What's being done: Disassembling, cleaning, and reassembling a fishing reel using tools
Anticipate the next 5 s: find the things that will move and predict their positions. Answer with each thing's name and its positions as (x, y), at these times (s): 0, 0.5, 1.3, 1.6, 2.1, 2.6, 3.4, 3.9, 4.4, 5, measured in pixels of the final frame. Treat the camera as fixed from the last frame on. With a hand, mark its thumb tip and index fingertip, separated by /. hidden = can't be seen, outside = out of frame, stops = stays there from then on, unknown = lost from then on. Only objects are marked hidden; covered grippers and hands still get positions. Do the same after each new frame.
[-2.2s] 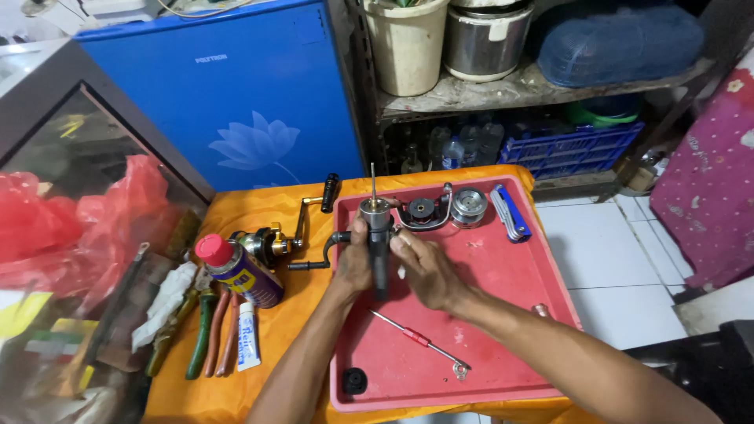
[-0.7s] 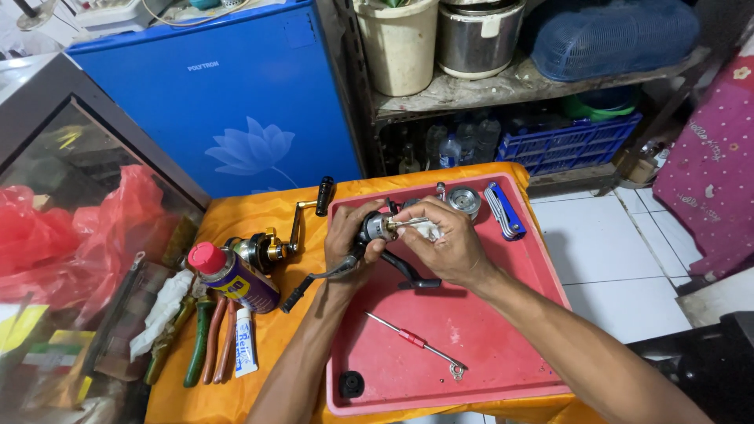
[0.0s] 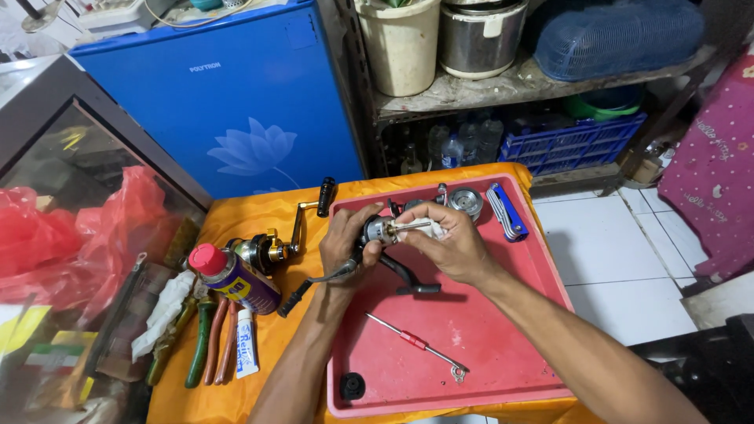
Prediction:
dark gray fishing reel body with crank: (371, 233) (384, 247) (365, 248) (369, 246) (382, 254) (374, 249) (369, 240) (364, 228) (365, 226) (360, 230)
small crumpled white tissue: (430, 228) (438, 241) (409, 247) (413, 243) (408, 242) (406, 240) (410, 250) (406, 247) (401, 245) (396, 254)
left hand: (378, 246)/(378, 208) (381, 238)/(399, 229) (346, 235)/(379, 239) (355, 224)/(382, 232) (375, 237)/(388, 243) (361, 232)/(379, 238) (354, 227)/(376, 229) (357, 230)/(359, 217) (366, 231)/(360, 215) (341, 225)/(354, 218)
right hand: (397, 235)/(397, 221) (399, 241)/(389, 234) (390, 248)/(383, 242) (392, 242)/(384, 236) (390, 240)/(384, 235) (390, 244)/(384, 231) (391, 247)/(384, 239) (389, 242)/(382, 234) (389, 241)/(383, 230) (382, 247)/(374, 238)

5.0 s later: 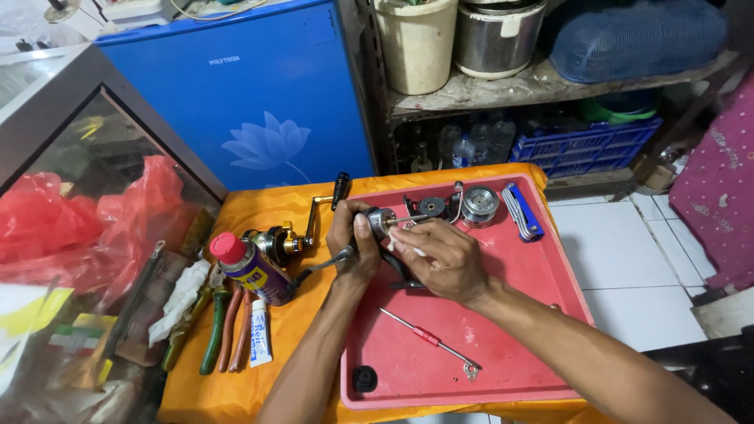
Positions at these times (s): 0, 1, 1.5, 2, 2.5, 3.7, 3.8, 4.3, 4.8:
dark gray fishing reel body with crank: (376, 224) (402, 189) (390, 197) (384, 228) (383, 227) (424, 168) (434, 161) (429, 176) (416, 192)
small crumpled white tissue: (412, 249) hidden hidden (438, 247) (448, 245) hidden hidden hidden hidden
left hand: (358, 218)/(370, 212) (402, 217)/(375, 186) (378, 228)/(376, 171) (420, 239)/(404, 208) (411, 231)/(396, 204) (386, 207)/(358, 182) (367, 208)/(362, 191) (378, 233)/(380, 229) (367, 222)/(375, 225)
right hand: (398, 242)/(391, 232) (461, 197)/(440, 214) (415, 285)/(399, 273) (407, 250)/(403, 223) (413, 239)/(423, 241) (481, 188)/(453, 207) (495, 179)/(463, 201) (508, 174)/(471, 200) (436, 214)/(423, 229)

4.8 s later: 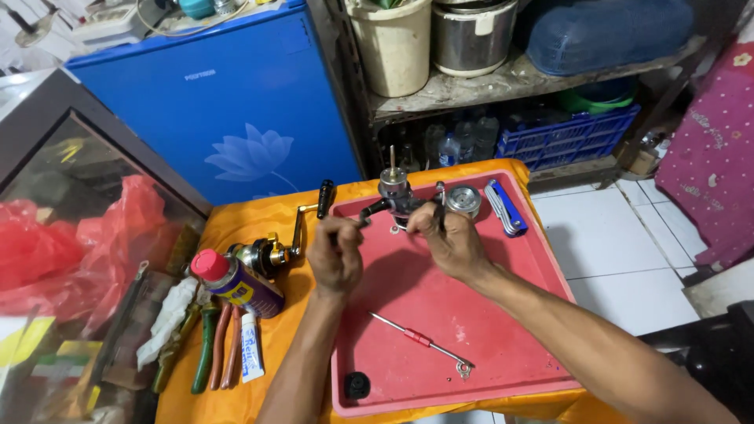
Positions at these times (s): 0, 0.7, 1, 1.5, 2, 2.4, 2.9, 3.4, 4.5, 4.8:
dark gray fishing reel body with crank: (396, 193) (421, 155) (397, 184) (402, 182) (400, 177) (409, 226) (422, 211) (423, 207) (426, 216) (427, 201)
left hand: (348, 226)/(357, 228) (376, 240)/(378, 241) (312, 230)/(333, 236) (378, 232)/(369, 219) (351, 220)/(342, 252) (333, 222)/(327, 250) (364, 213)/(364, 199) (373, 221)/(363, 217) (369, 217)/(362, 233) (366, 238)/(356, 256)
right hand: (417, 214)/(405, 229) (432, 234)/(430, 225) (418, 271)/(411, 249) (423, 294)/(410, 259) (406, 239)/(423, 192) (401, 258)/(396, 204) (400, 229)/(410, 213) (394, 230)/(415, 233) (393, 228)/(398, 229) (406, 220)/(415, 217)

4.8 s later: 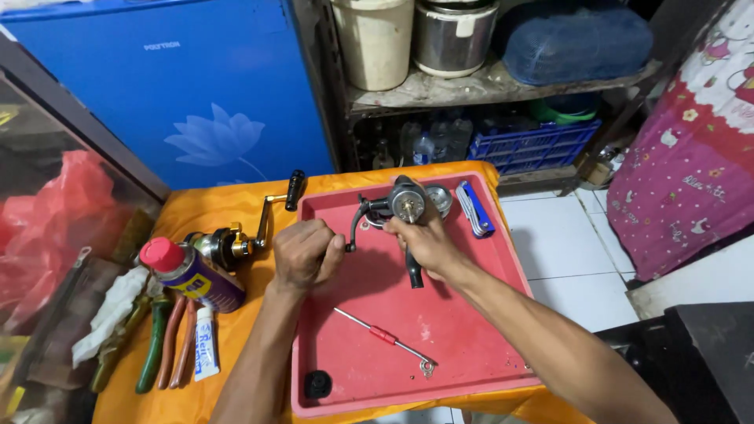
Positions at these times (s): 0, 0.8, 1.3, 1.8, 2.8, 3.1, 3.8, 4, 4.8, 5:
dark gray fishing reel body with crank: (405, 201) (416, 196) (398, 209) (408, 205) (402, 207) (417, 200) (411, 202) (397, 216) (411, 206) (389, 237)
left hand: (341, 238)/(330, 255) (358, 238)/(353, 242) (354, 240)/(337, 241) (351, 216)/(346, 216) (348, 214)/(345, 214) (354, 242)/(348, 237) (359, 239)/(350, 249) (334, 238)/(331, 248) (339, 229)/(337, 251) (291, 199)/(301, 231)
right hand: (383, 220)/(392, 217) (392, 221)/(403, 220) (379, 231)/(386, 218) (380, 220)/(387, 221) (376, 226)/(388, 228) (382, 211)/(403, 228) (385, 222)/(402, 235) (383, 235)/(380, 194) (389, 226)/(406, 180) (369, 263)/(367, 209)

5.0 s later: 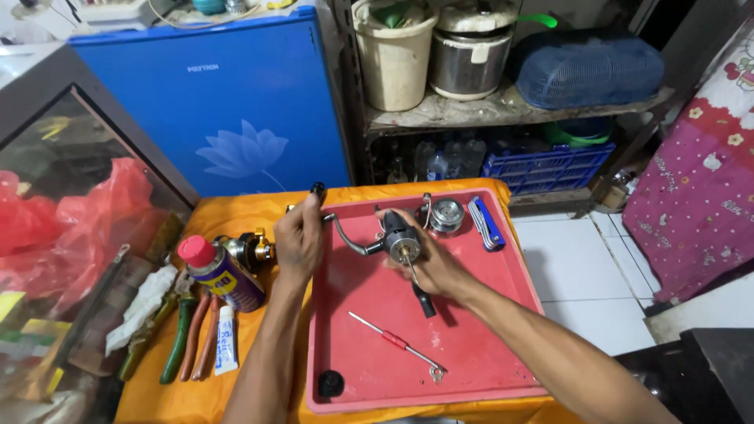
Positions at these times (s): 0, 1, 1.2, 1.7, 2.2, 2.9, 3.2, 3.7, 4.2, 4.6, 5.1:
dark gray fishing reel body with crank: (401, 240) (414, 208) (400, 224) (426, 199) (427, 205) (402, 229) (427, 215) (397, 247) (429, 212) (405, 228) (393, 249)
left hand: (310, 200)/(318, 231) (346, 212)/(341, 244) (322, 193)/(327, 226) (378, 239)/(361, 246) (373, 240)/(357, 247) (318, 209)/(328, 237) (370, 229)/(354, 255) (336, 206)/(328, 233) (375, 244)/(363, 264) (339, 217)/(333, 242) (328, 228)/(374, 188)
right hand: (381, 265)/(381, 213) (408, 226)/(409, 183) (395, 248)/(389, 198) (403, 216)/(411, 214) (402, 219)/(422, 161) (405, 264)/(385, 197) (403, 229)/(418, 174) (377, 269)/(381, 222) (400, 227)/(411, 198) (391, 261)/(386, 223) (373, 282)/(370, 244)

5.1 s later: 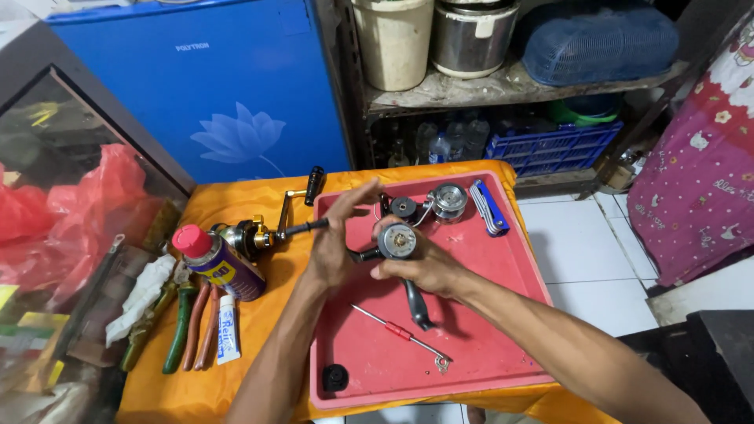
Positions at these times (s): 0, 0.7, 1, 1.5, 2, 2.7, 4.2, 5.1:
dark gray fishing reel body with crank: (397, 240) (420, 216) (438, 217) (441, 222) (416, 236) (405, 243) (404, 238) (426, 225)
left hand: (330, 221)/(376, 178) (344, 219)/(353, 239) (360, 208)/(354, 229) (366, 211)/(355, 239) (341, 193)/(335, 227) (317, 198)/(333, 226) (321, 196)/(338, 229) (353, 199)/(348, 211)
right hand: (377, 274)/(373, 235) (402, 241)/(403, 205) (392, 245)/(397, 207) (404, 233)/(418, 198) (393, 262)/(392, 219) (390, 274)/(388, 234) (393, 270)/(388, 227) (399, 252)/(402, 213)

